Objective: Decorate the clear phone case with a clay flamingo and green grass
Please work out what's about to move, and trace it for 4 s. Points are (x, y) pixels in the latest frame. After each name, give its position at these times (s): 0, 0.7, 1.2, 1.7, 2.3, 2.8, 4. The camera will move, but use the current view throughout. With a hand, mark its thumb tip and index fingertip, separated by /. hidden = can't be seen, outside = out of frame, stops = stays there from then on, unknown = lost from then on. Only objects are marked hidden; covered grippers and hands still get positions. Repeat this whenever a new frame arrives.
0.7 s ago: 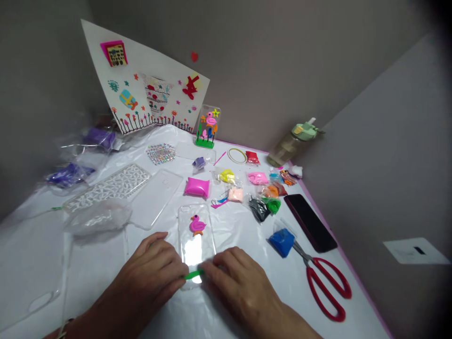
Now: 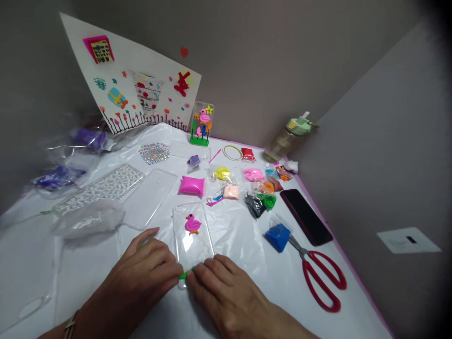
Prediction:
clear phone case with pink clay flamingo: (192, 240) (192, 240) (192, 240) (191, 234) (197, 237) (204, 226) (196, 233)
green clay strip: (189, 274) (190, 274) (195, 263) (195, 257) (199, 263) (205, 261) (201, 265)
left hand: (173, 269)/(177, 281) (178, 281)/(186, 283) (178, 283)/(183, 270) (171, 271)/(185, 264) (176, 275)/(179, 258) (181, 256)/(190, 242) (208, 266)/(195, 262)
right hand: (200, 296)/(186, 282) (200, 300)/(189, 287) (215, 257)/(213, 261) (212, 242)/(207, 236) (212, 242)/(210, 248) (226, 243)/(219, 245) (203, 272)/(208, 254)

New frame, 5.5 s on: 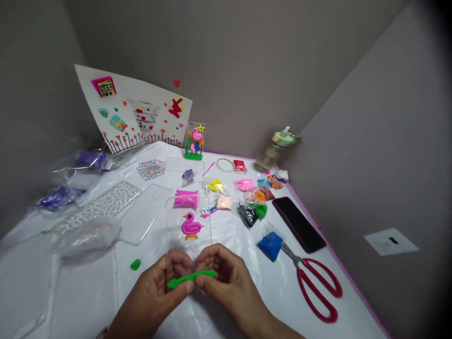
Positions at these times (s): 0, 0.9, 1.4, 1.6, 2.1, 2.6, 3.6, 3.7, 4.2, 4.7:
clear phone case with pink clay flamingo: (191, 240) (206, 237) (206, 239) (207, 237) (201, 241) (197, 244) (186, 244) (188, 242) (189, 245) (186, 242)
green clay strip: (192, 277) (200, 270) (198, 270) (198, 270) (192, 277) (189, 282) (180, 282) stops
left hand: (198, 280)/(189, 268) (193, 271)/(188, 278) (189, 265)/(186, 275) (189, 268)/(187, 272) (195, 275)/(190, 280) (194, 279)/(188, 284) (195, 281)/(191, 284) (196, 284)/(192, 282) (194, 282)/(188, 283) (191, 281)/(185, 281)
right hand: (189, 288)/(200, 265) (195, 276)/(202, 269) (209, 258)/(200, 252) (212, 253)/(202, 251) (203, 264)/(195, 259) (201, 270)/(192, 266) (189, 291)/(190, 271) (192, 285)/(192, 269) (193, 287)/(192, 276) (197, 284)/(194, 264)

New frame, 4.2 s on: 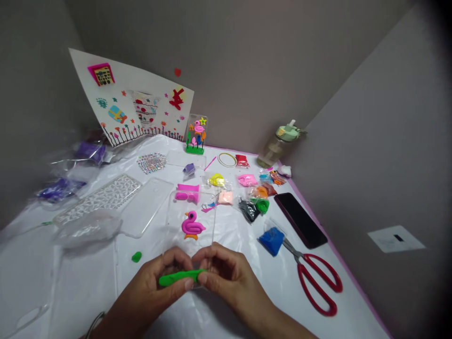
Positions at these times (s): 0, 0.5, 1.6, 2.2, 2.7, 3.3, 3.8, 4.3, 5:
clear phone case with pink clay flamingo: (190, 238) (187, 235) (191, 231) (195, 234) (198, 231) (199, 227) (191, 233) (178, 235) (214, 295)
green clay strip: (183, 276) (182, 274) (201, 268) (206, 266) (208, 264) (209, 260) (207, 269) (204, 264) (224, 253)
left hand: (194, 275)/(189, 275) (192, 273)/(185, 273) (194, 280)/(191, 274) (198, 274)/(191, 277) (198, 274)/(190, 278) (194, 281)/(191, 276) (191, 291)/(186, 291) (196, 295)/(197, 290) (192, 288)/(196, 286)
right hand: (194, 280)/(193, 269) (198, 277)/(194, 258) (211, 262)/(207, 239) (195, 277)/(197, 246) (198, 270)/(201, 244) (207, 270)/(206, 237) (204, 280)/(200, 244) (213, 274)/(201, 243) (225, 236)/(217, 246)

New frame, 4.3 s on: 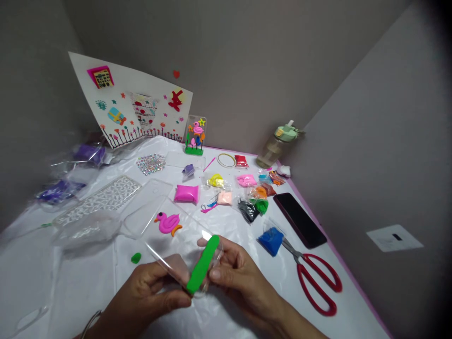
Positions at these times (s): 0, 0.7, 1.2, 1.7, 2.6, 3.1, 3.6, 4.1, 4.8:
clear phone case with pink clay flamingo: (177, 235) (212, 295) (187, 308) (183, 308) (179, 314) (180, 312) (189, 311) (192, 308) (193, 313)
green clay strip: (203, 265) (223, 253) (190, 276) (188, 274) (184, 280) (182, 277) (191, 276) (195, 275) (196, 283)
left hand: (195, 296)/(196, 290) (191, 288)/(195, 286) (193, 264)/(192, 261) (191, 265)/(186, 259) (193, 271)/(190, 260) (195, 277)/(192, 259) (193, 276)/(190, 261) (191, 272)/(188, 266) (193, 271)/(191, 272)
right hand: (212, 274)/(200, 244) (224, 236)/(216, 246) (194, 273)/(193, 258) (193, 271)/(193, 258) (195, 269)/(192, 258) (191, 279)/(191, 259) (190, 280)/(194, 260) (192, 277)/(194, 260) (188, 278)/(190, 265)

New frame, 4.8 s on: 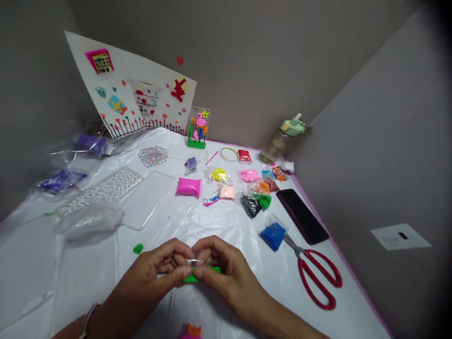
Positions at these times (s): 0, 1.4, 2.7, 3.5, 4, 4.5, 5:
clear phone case with pink clay flamingo: (195, 304) (187, 307) (180, 308) (175, 310) (178, 309) (185, 309) (190, 307)
green clay strip: (198, 275) (194, 276) (184, 275) (181, 277) (182, 275) (189, 278) (194, 275)
left hand: (195, 263)/(193, 264) (196, 274)/(194, 261) (196, 271)/(186, 277) (196, 268)/(188, 280) (194, 269)/(189, 280) (194, 271)/(191, 278) (192, 274)/(190, 276)

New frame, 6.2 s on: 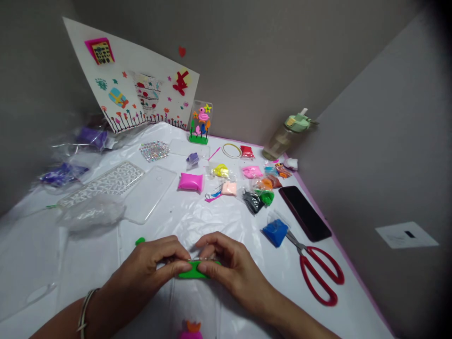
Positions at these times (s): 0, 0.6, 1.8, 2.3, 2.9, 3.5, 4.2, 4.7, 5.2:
clear phone case with pink clay flamingo: (195, 299) (195, 302) (179, 298) (179, 297) (179, 299) (187, 296) (186, 284) (188, 285) (189, 291)
green clay strip: (196, 269) (195, 271) (183, 263) (184, 262) (185, 267) (191, 266) (192, 255) (194, 259) (193, 261)
left hand: (189, 261)/(188, 271) (190, 254)/(182, 272) (195, 261)/(188, 271) (195, 260)/(188, 269) (195, 262)/(188, 273) (192, 250)/(194, 255) (192, 261)/(196, 250) (188, 258)/(197, 257) (190, 259)/(198, 257)
right hand: (195, 268)/(195, 252) (197, 263)/(196, 248) (202, 257)/(196, 246) (197, 267)/(194, 247) (196, 262)/(193, 247) (196, 252)/(195, 246) (189, 268)/(193, 255) (193, 262)/(195, 259) (193, 262)/(196, 259)

